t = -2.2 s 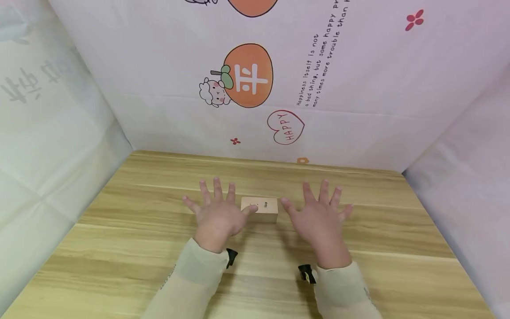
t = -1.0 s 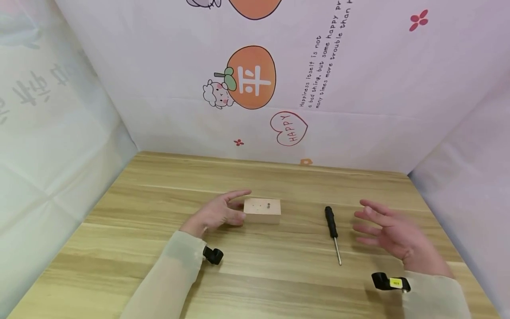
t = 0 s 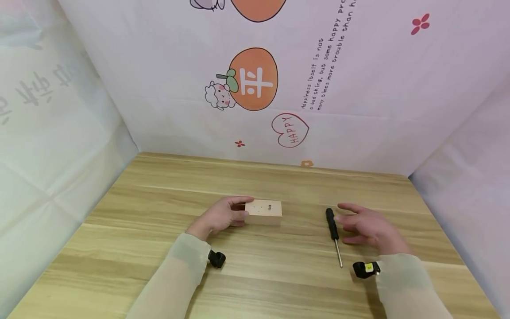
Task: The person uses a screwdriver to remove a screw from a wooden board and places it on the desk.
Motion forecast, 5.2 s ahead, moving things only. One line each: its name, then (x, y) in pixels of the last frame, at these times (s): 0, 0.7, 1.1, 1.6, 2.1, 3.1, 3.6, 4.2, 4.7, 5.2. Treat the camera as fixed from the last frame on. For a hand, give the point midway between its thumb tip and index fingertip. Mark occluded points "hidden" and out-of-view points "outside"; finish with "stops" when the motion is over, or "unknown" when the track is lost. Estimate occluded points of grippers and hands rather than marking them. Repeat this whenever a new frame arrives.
black-handled screwdriver: (334, 235) (334, 235) (335, 236) (335, 236) (336, 236) (332, 205) (326, 185) (305, 180) (296, 180) (290, 182)
right hand: (341, 212) (334, 215) (333, 216) (333, 214) (333, 217) (344, 190) (342, 171) (325, 165) (312, 164) (304, 166)

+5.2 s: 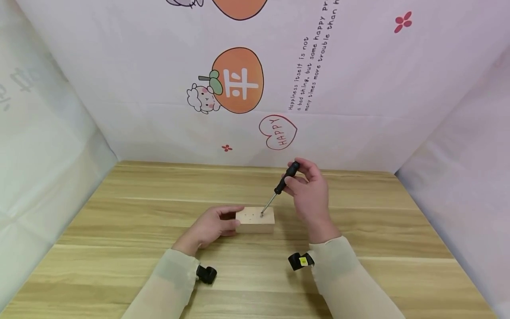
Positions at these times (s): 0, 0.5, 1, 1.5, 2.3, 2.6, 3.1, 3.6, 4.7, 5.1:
black-handled screwdriver: (280, 186) (272, 188) (264, 191) (262, 194) (263, 197) (263, 193) (264, 196) (264, 192) (264, 186) (262, 194)
right hand: (294, 169) (281, 171) (267, 177) (262, 184) (263, 186) (258, 181) (261, 182) (261, 177) (259, 175) (257, 179)

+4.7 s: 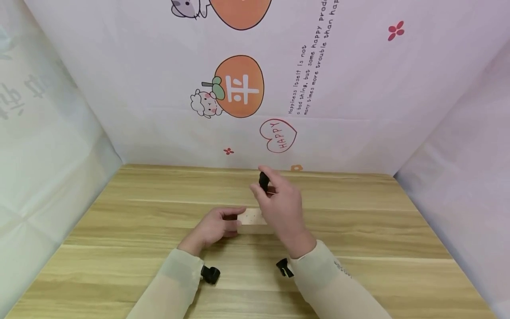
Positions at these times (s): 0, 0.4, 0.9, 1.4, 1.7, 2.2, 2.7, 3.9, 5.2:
black-handled screwdriver: (264, 187) (262, 195) (262, 192) (263, 198) (262, 195) (261, 198) (262, 196) (265, 200) (265, 200)
right hand: (259, 176) (258, 180) (255, 182) (259, 186) (257, 181) (255, 185) (259, 182) (260, 187) (258, 188)

